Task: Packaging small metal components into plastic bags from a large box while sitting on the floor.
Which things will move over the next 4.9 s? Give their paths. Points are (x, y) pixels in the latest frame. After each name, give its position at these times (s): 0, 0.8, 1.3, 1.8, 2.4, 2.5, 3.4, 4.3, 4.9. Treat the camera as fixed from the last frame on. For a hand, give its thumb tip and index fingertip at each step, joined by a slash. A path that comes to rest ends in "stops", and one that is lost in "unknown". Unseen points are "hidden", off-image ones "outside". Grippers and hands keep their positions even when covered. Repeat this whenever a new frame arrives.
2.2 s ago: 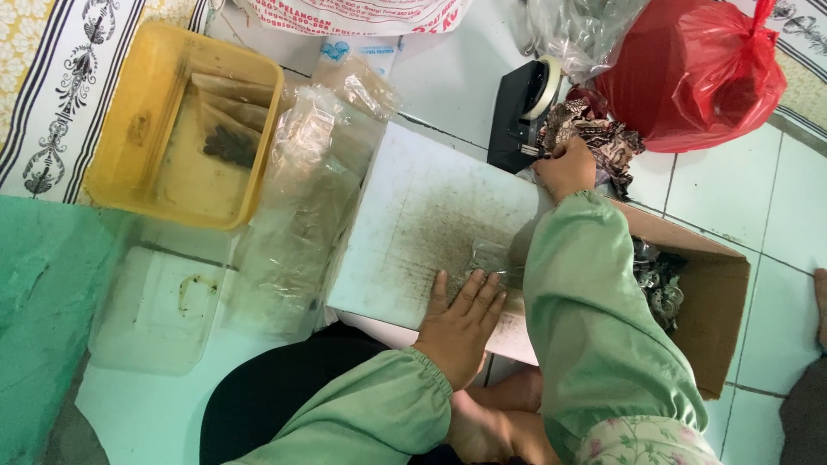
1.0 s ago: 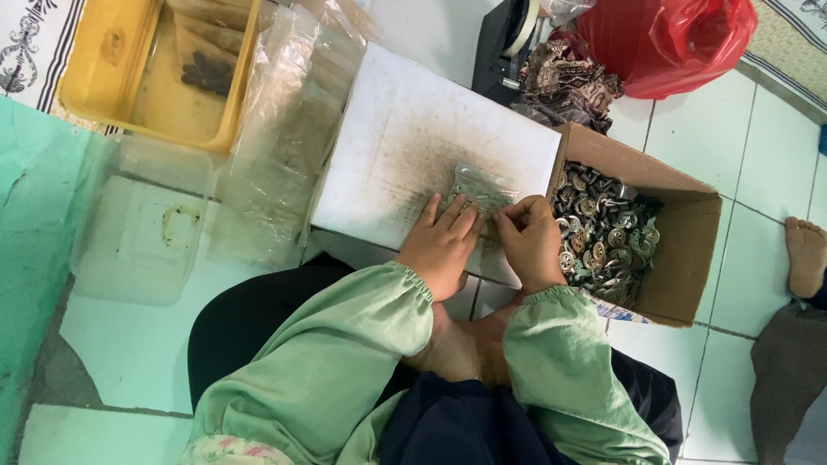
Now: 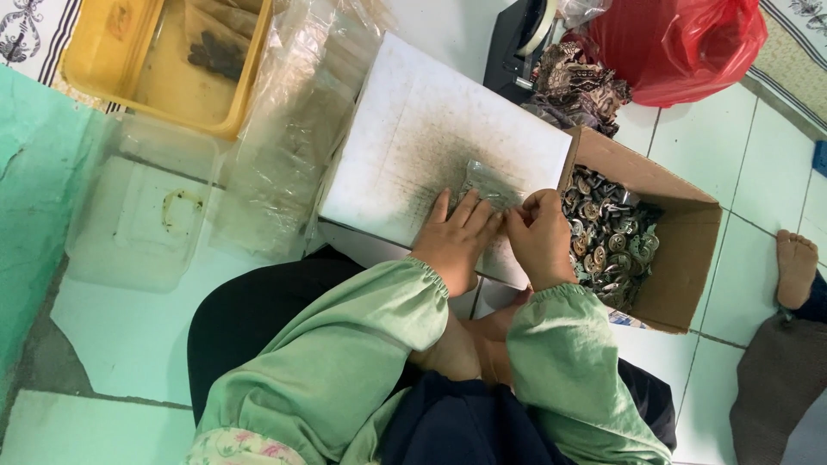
small clear plastic bag of metal parts: (490, 191) (497, 192) (497, 196) (496, 199) (501, 198) (503, 197) (499, 201) (147, 25) (186, 54)
left hand: (468, 261)/(497, 215) (472, 274)/(497, 217) (467, 272)/(498, 220) (469, 273)/(497, 214) (481, 250)/(494, 211) (480, 238)/(488, 213) (490, 223)/(489, 224) (187, 86)/(150, 75) (210, 65)/(191, 53)
right hand: (511, 214)/(527, 207) (492, 245)/(509, 202) (492, 248)/(519, 197) (483, 265)/(504, 215) (497, 251)/(519, 205) (495, 251)/(512, 215) (514, 232)/(510, 222) (214, 29)/(207, 15) (244, 49)/(229, 16)

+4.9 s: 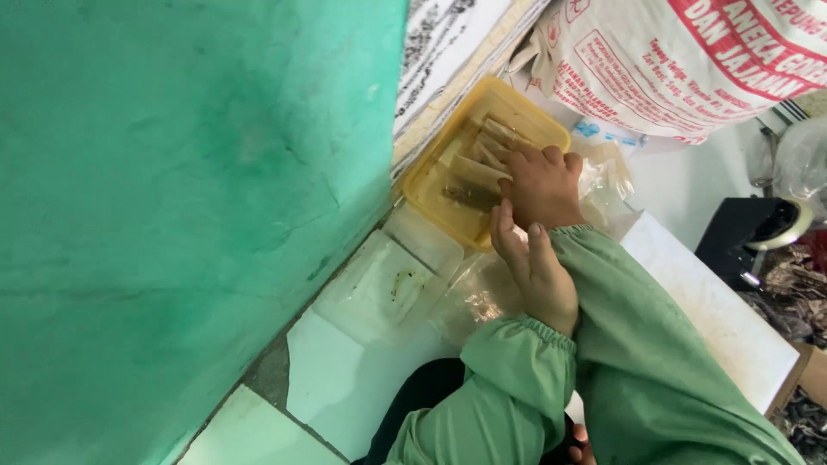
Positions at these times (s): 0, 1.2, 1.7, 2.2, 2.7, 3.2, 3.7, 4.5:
left hand: (533, 225)/(506, 201) outside outside outside outside outside outside outside
right hand: (507, 181)/(509, 158) outside outside outside outside/(708, 420) (705, 453)/(721, 433) outside/(712, 449) (711, 456)/(720, 425)

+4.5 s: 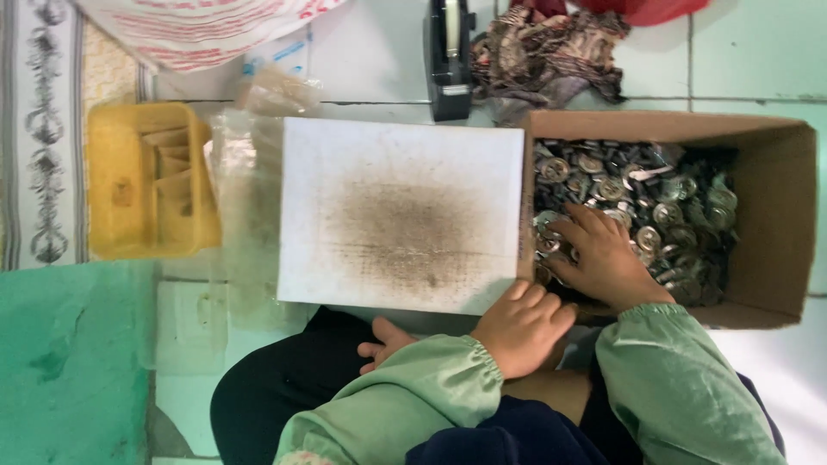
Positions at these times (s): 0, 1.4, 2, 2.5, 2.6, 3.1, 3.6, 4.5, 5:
small flat metal clip: (478, 218) (168, 296) hidden hidden hidden hidden hidden hidden hidden
left hand: (561, 316)/(564, 314) (363, 258)/(350, 235) (363, 208)/(373, 198) (318, 211)/(319, 192) (326, 211)/(327, 189) (344, 210)/(332, 188) (482, 305)/(475, 242) (634, 297)/(624, 272) (597, 283)/(569, 259)
right hand: (548, 262)/(549, 228) (452, 188)/(454, 179) (416, 176)/(408, 156) (403, 181)/(397, 167) (398, 184)/(389, 168) (376, 196)/(362, 170) (486, 274)/(477, 231) (659, 260)/(646, 239) (648, 256)/(645, 245)

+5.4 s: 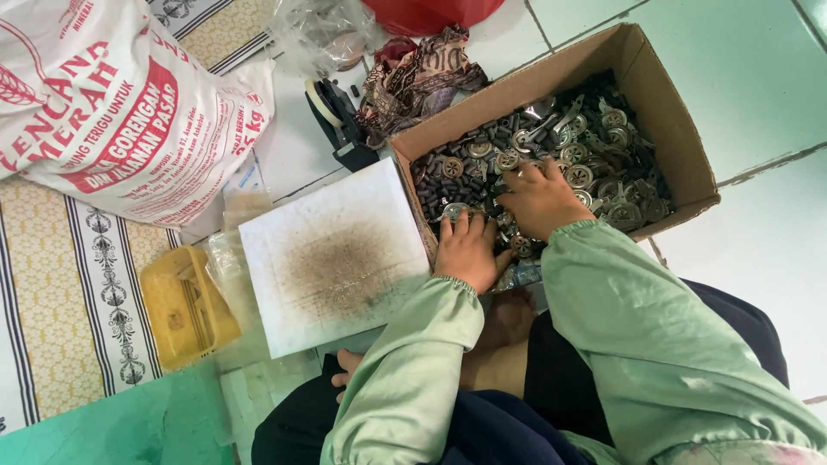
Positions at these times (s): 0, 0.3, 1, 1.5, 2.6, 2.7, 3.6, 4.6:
left hand: (512, 252)/(492, 225) (510, 249)/(490, 229) (510, 252)/(496, 231) (506, 248)/(492, 237) (506, 251)/(495, 229) (506, 251)/(495, 231) (370, 315)/(363, 296) (376, 299)/(362, 269)
right hand: (509, 210)/(502, 206) (528, 178)/(526, 176) (513, 186)/(517, 183) (512, 185)/(513, 185) (495, 209)/(499, 207) (494, 207)/(498, 206) (391, 268)/(390, 262) (393, 253)/(385, 247)

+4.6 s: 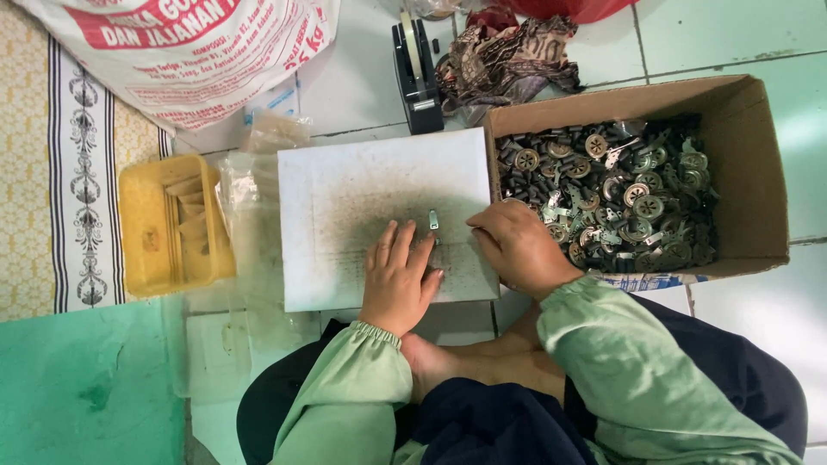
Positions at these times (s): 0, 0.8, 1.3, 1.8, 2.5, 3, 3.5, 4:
small shiny metal piece: hidden hidden hidden hidden (574, 222) (563, 234) (463, 264) (436, 239)
left hand: (439, 270)/(430, 235) (539, 230)/(537, 219) (535, 212)/(537, 212) (540, 212)/(539, 215) (561, 234)/(560, 227) (551, 247)/(552, 237) (458, 268)/(458, 260) (423, 245)/(427, 245)
right hand: (475, 227)/(469, 218) (557, 212)/(559, 208) (577, 196)/(567, 198) (576, 217)/(574, 213) (592, 227)/(582, 215) (585, 231)/(573, 216) (471, 270)/(469, 261) (446, 238)/(445, 231)

